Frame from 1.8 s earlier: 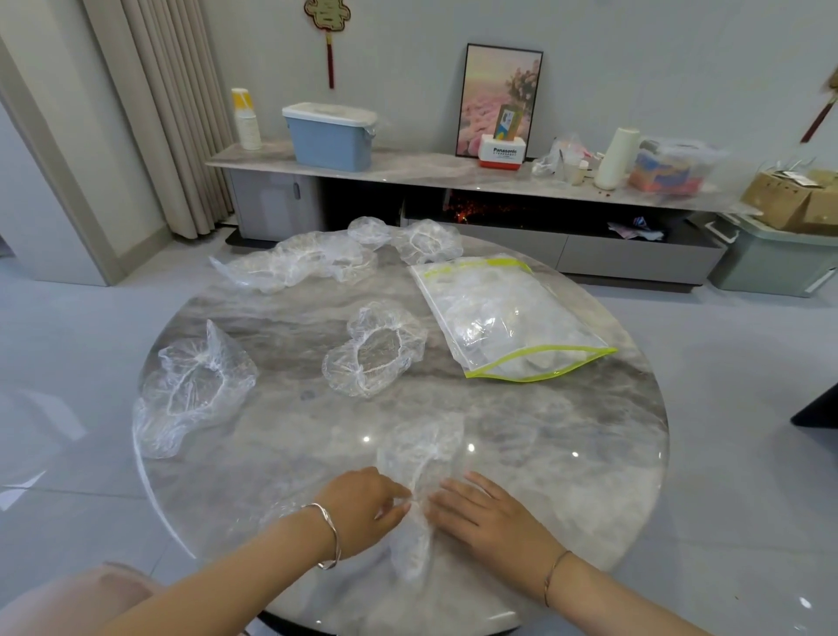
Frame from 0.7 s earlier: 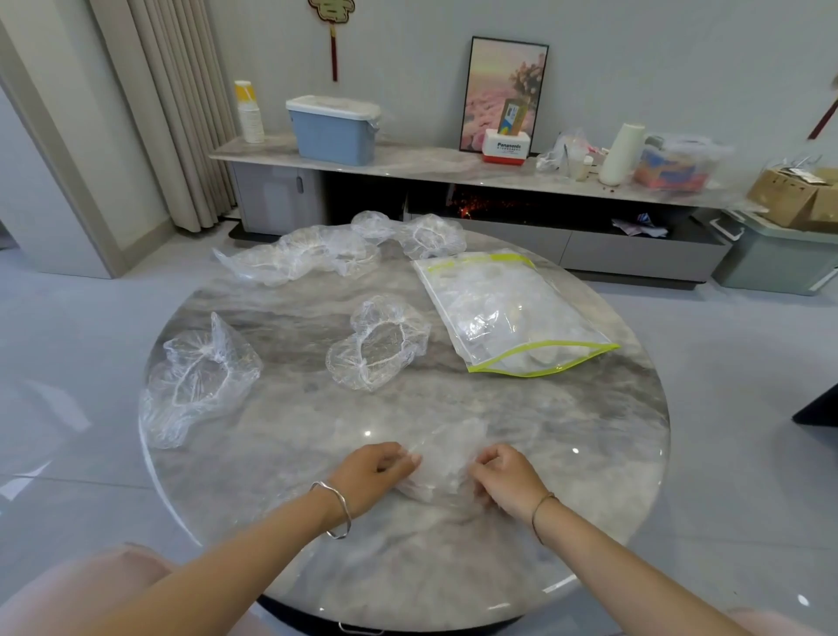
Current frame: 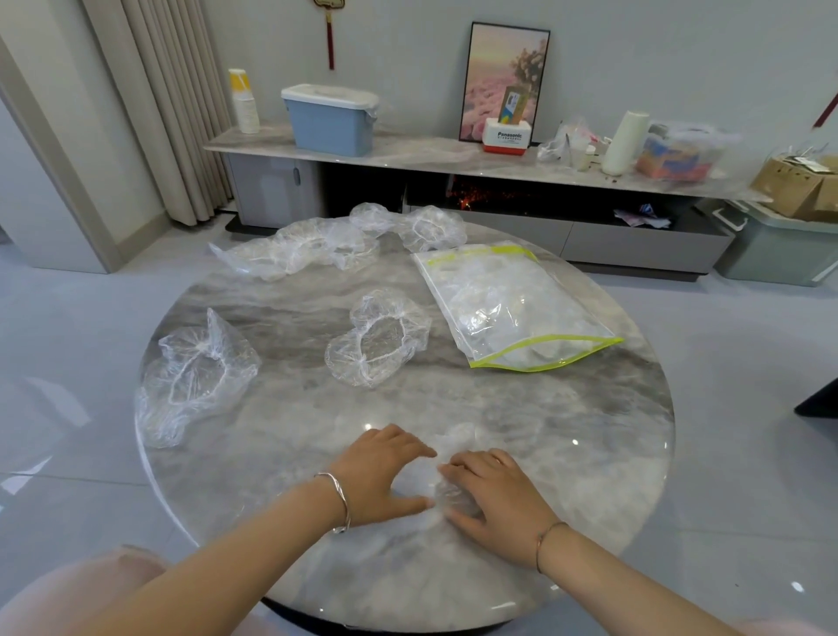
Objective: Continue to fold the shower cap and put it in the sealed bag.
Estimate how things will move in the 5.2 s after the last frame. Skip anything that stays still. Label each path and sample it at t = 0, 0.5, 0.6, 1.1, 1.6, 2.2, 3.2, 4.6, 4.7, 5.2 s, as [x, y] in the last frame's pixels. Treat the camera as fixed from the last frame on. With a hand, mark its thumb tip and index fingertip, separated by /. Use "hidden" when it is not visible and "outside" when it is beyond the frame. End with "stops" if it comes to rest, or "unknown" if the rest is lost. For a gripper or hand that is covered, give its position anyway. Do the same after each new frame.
clear plastic shower cap: [448, 475] [438, 485] [434, 484] [440, 490] [439, 501] [440, 431] [468, 427] hidden hidden hidden
clear plastic shower cap: [378, 337] [378, 337] [378, 337] [378, 337] [378, 337] [378, 337] [378, 337] [378, 337] [382, 331] [442, 408]
left hand: [433, 495]/[439, 448] [424, 468]/[411, 478] [416, 460]/[414, 444] [439, 542]/[418, 487] [444, 535]/[420, 474] [437, 446]/[426, 455] [464, 414]/[464, 416] [459, 348]/[434, 312] [414, 360]/[382, 324] [431, 466]/[424, 425]
right hand: [446, 503]/[434, 462] [460, 468]/[465, 469] [460, 472]/[465, 468] [444, 482]/[441, 438] [454, 526]/[448, 461] [449, 449]/[457, 437] [468, 428]/[460, 422] [526, 353]/[533, 340] [525, 360]/[529, 343] [482, 469]/[457, 420]

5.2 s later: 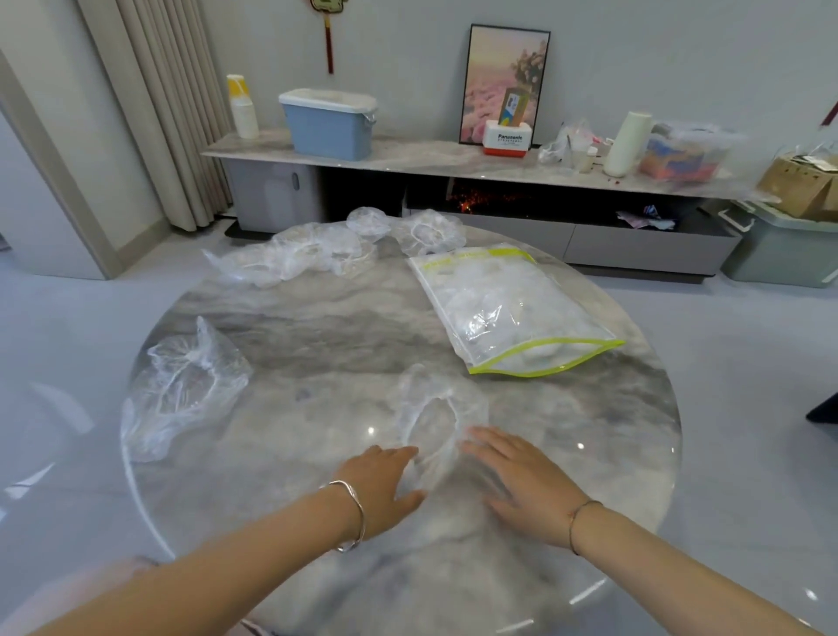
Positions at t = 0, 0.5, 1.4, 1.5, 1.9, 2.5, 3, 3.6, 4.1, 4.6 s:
clear plastic shower cap: [436, 422] [442, 501] [450, 483] [453, 486] [449, 498] [450, 498] [427, 476] [434, 470] [437, 478] [444, 502]
left hand: [424, 484]/[418, 439] [358, 512]/[420, 471] [414, 474]/[397, 452] [441, 498]/[447, 448] [442, 511]/[454, 450] [444, 494]/[437, 478] [414, 472]/[411, 468] [436, 541]/[439, 477] [428, 480]/[416, 462] [445, 512]/[442, 465]
right hand: [479, 487]/[453, 435] [483, 527]/[484, 522] [506, 472]/[506, 449] [478, 487]/[472, 440] [473, 515]/[462, 457] [474, 517]/[462, 457] [438, 574]/[426, 515] [474, 516]/[450, 503] [463, 464]/[461, 431] [448, 531]/[447, 462]

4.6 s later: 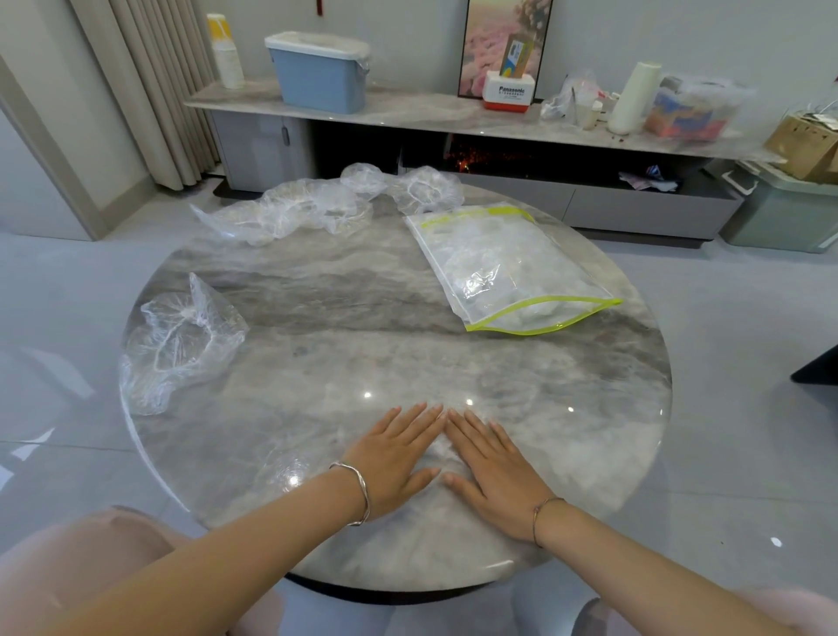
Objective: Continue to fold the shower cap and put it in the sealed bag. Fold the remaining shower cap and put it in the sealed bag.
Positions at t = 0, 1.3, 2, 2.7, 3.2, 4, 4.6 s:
clear plastic shower cap: [441, 449] [447, 438] [447, 470] [451, 468] [460, 445] [497, 376] hidden
left hand: [442, 457]/[439, 416] [424, 428]/[424, 398] [450, 486]/[447, 425] [401, 476]/[449, 449] [449, 443]/[440, 430] [480, 360]/[478, 357] [480, 308]/[487, 279]
right hand: [445, 474]/[444, 412] [471, 432]/[477, 422] [453, 485]/[450, 429] [471, 493]/[467, 484] [480, 447]/[486, 445] [503, 367]/[514, 362] [504, 324]/[495, 322]

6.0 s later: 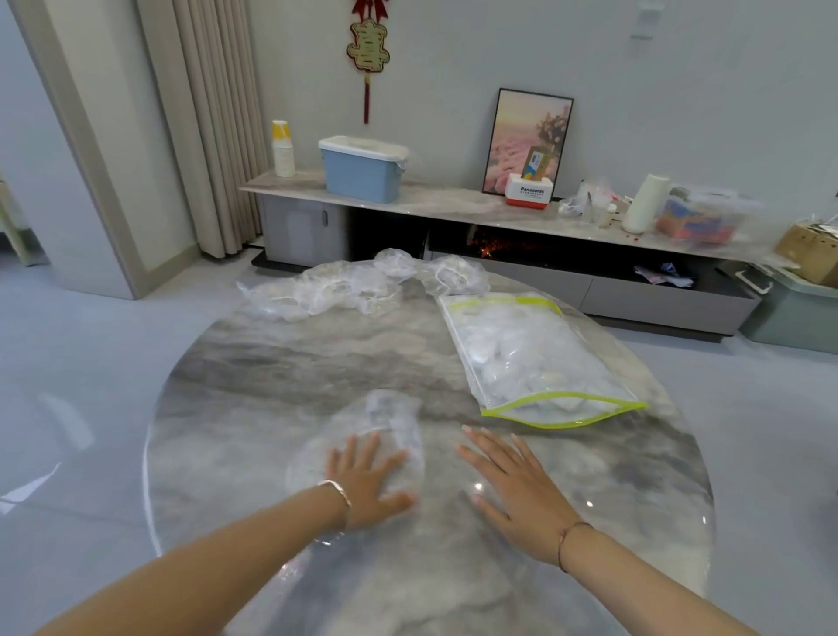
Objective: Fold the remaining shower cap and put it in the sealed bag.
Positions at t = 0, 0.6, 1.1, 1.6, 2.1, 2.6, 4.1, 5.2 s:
clear plastic shower cap: [360, 449] [421, 482] [432, 491] [449, 508] [448, 516] [447, 518] [448, 508] [436, 525]
left hand: [424, 498]/[404, 445] [419, 565]/[402, 483] [392, 561]/[420, 498] [400, 506]/[391, 519] [439, 513]/[445, 494] [447, 514]/[440, 496] [434, 508]/[426, 506] [415, 555]/[416, 537]
right hand: [471, 492]/[452, 445] [482, 580]/[478, 555] [468, 547]/[455, 547] [505, 511]/[508, 531] [465, 530]/[457, 480] [473, 539]/[460, 481] [479, 507]/[485, 469] [468, 547]/[452, 520]

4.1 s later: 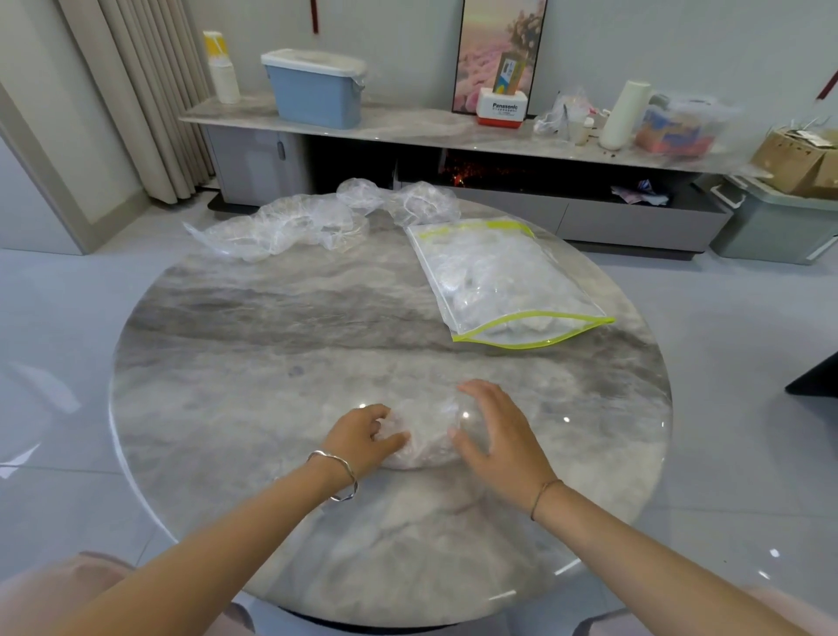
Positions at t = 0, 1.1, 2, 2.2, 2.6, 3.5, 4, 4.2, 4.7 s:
clear plastic shower cap: [426, 430] [414, 448] [429, 453] [424, 451] [418, 449] [421, 394] [496, 362] [525, 350] hidden
left hand: [408, 430]/[400, 429] [392, 472]/[393, 457] [425, 521]/[431, 440] [429, 501]/[427, 438] [426, 504]/[426, 443] [422, 381]/[447, 384] [457, 352]/[458, 346] [484, 345]/[466, 306] [487, 307]/[503, 278]
right hand: [450, 424]/[455, 389] [441, 460]/[427, 439] [444, 454]/[433, 430] [448, 481]/[442, 440] [447, 490]/[431, 434] [434, 419]/[416, 391] [510, 368]/[527, 358] [537, 356]/[548, 351] [509, 315]/[511, 284]

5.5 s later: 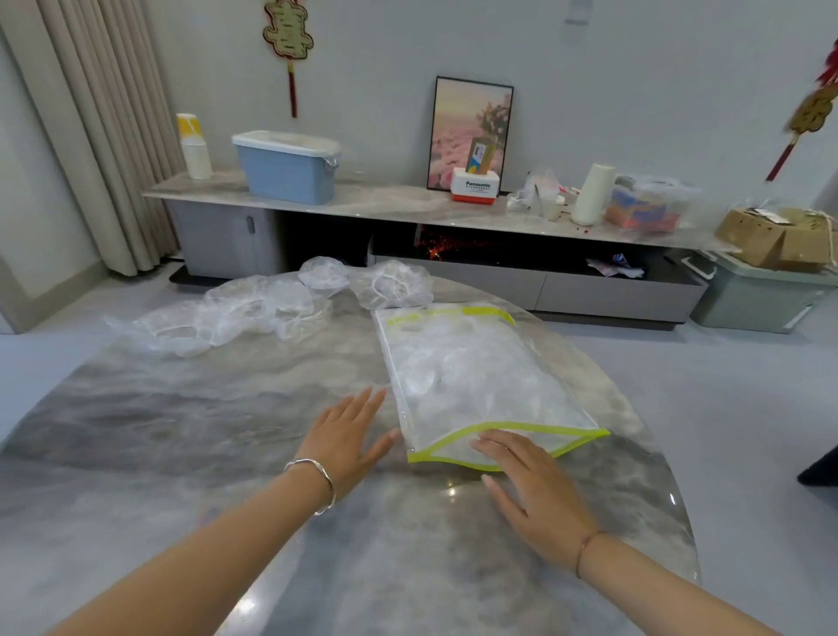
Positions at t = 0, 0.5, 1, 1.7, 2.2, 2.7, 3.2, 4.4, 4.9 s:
clear plastic shower cap: [164, 329] [164, 329] [164, 329] [161, 351] [125, 374] [112, 360] [122, 431] [73, 478] [73, 478]
clear plastic shower cap: [238, 303] [238, 303] [232, 303] [231, 337] [208, 353] [205, 366] [243, 446] [193, 513] [193, 513]
clear plastic shower cap: [296, 308] [296, 308] [296, 308] [284, 333] [240, 342] [240, 342] [287, 431] [297, 526] [297, 526]
small clear plastic shower cap: [325, 275] [325, 275] [325, 275] [325, 275] [325, 275] [274, 269] [281, 301] [450, 603] [446, 628]
clear plastic shower cap: [393, 285] [393, 285] [384, 280] [325, 299] [308, 374] stops
left hand: [399, 436]/[385, 383] [269, 339]/[241, 300] [269, 294]/[246, 269] [267, 351]/[260, 319] [205, 289]/[223, 275] [218, 337]/[223, 320] [259, 399]/[254, 373] outside outside/[432, 618]
right hand: [482, 475]/[467, 445] [346, 306]/[365, 274] [349, 273]/[378, 260] [311, 323]/[308, 311] [303, 279]/[287, 285] [293, 289]/[293, 280] [337, 321]/[319, 306] [498, 619]/[512, 631] outside/[466, 566]

